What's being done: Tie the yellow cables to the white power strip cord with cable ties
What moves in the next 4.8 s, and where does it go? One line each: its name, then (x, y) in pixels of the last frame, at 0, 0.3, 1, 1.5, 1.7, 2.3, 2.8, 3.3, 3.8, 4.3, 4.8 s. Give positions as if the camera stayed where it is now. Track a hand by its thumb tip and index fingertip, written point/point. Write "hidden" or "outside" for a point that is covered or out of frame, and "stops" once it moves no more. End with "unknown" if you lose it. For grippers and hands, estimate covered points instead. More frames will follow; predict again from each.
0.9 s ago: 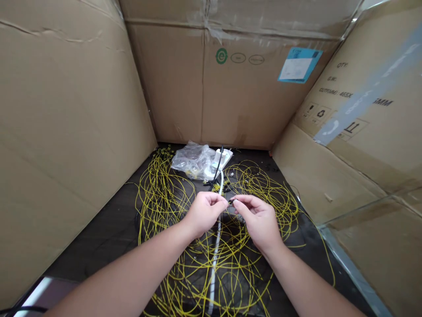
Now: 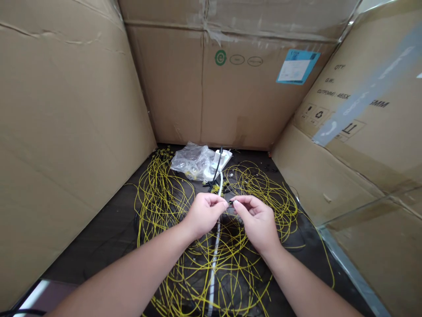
right hand: (235, 202)/(234, 199) (235, 202)/(234, 201) (232, 203)/(232, 209) (233, 206)/(232, 212) (232, 208)/(231, 213) (236, 204)/(232, 195) (241, 197)/(239, 195) stops

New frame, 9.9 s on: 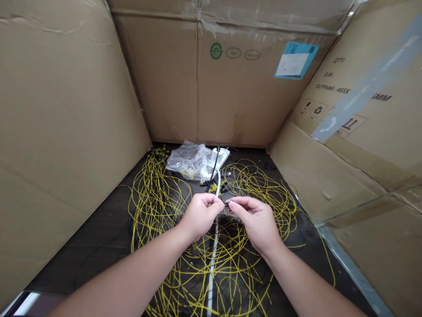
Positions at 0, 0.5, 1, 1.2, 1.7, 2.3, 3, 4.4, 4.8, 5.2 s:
left hand: (226, 204)/(221, 212) (227, 204)/(222, 213) (226, 204)/(222, 214) (226, 205)/(225, 215) (223, 206)/(221, 221) (226, 204)/(228, 214) (225, 205)/(227, 211) (224, 206)/(226, 213) stops

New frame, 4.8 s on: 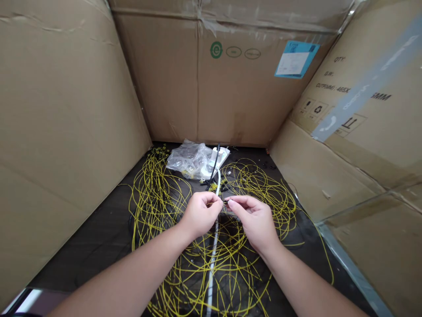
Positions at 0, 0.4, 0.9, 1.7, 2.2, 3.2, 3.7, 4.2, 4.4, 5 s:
thin yellow cable: (222, 203) (223, 203) (223, 202) (223, 202) (225, 203) (227, 201) (218, 160) (234, 105) (249, 90) (260, 91)
small black connector housing: (226, 202) (226, 202) (227, 201) (227, 202) (227, 203) (229, 199) (227, 145) (214, 122) (205, 123) (167, 144)
left hand: (224, 203)/(223, 212) (225, 202)/(223, 212) (226, 201)/(224, 210) (225, 202)/(224, 214) (226, 203)/(225, 217) (231, 201)/(230, 209) (233, 145)/(231, 157) (223, 121)/(221, 125) (212, 124)/(210, 128) (173, 145)/(174, 147)
right hand: (230, 202)/(228, 199) (230, 202)/(228, 199) (231, 201)/(229, 198) (230, 202)/(229, 198) (230, 202)/(230, 199) (234, 198)/(232, 196) (234, 135)/(237, 146) (272, 72)/(277, 72) (333, 36)/(323, 21) outside

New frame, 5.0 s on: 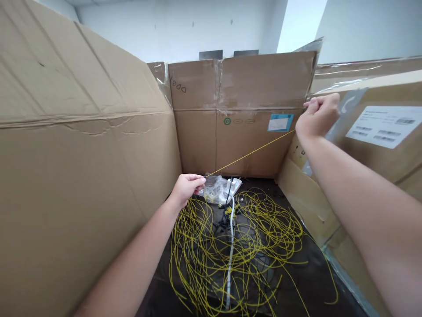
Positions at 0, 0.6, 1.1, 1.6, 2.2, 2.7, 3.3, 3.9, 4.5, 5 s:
thin yellow cable: (251, 153) (225, 183) (240, 188) (246, 187) (246, 191) (249, 201) (245, 212) (248, 220) (252, 221) (245, 223)
small black connector housing: (204, 179) (224, 185) (223, 197) (220, 200) (215, 204) (220, 203) (239, 213) (241, 224) (241, 226) (241, 223)
left hand: (208, 180)/(207, 180) (232, 187)/(233, 192) (227, 199)/(227, 198) (222, 202)/(222, 201) (219, 206)/(217, 206) (224, 204)/(222, 205) (240, 216)/(240, 215) (242, 225)/(242, 225) stops
right hand: (320, 100)/(315, 102) (227, 174)/(227, 178) (250, 173)/(251, 175) (269, 166)/(270, 167) (273, 173)/(273, 173) (277, 183)/(278, 185) (252, 213)/(250, 215) (256, 214)/(254, 214) (261, 212)/(260, 213) (251, 221)/(249, 221)

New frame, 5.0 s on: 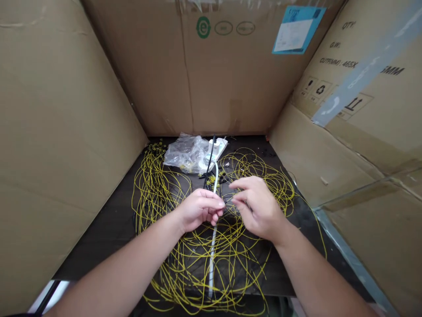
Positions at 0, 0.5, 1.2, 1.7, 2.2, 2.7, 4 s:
thin yellow cable: (230, 203) (230, 198) (225, 201) (220, 201) (219, 191) (207, 189) (204, 188)
small black connector housing: (224, 203) (225, 197) (222, 196) (213, 186) (209, 180) (207, 180) (205, 180)
left hand: (225, 206)/(224, 208) (221, 203)/(227, 192) (225, 200)/(227, 197) (216, 189)/(219, 187) (210, 181)/(214, 180) (208, 181)/(213, 180) (206, 181)/(211, 181)
right hand: (239, 200)/(236, 201) (234, 204)/(233, 205) (228, 208)/(227, 210) (227, 207)/(228, 210) (229, 195)/(235, 209) (222, 188)/(218, 187) (222, 172)/(220, 176)

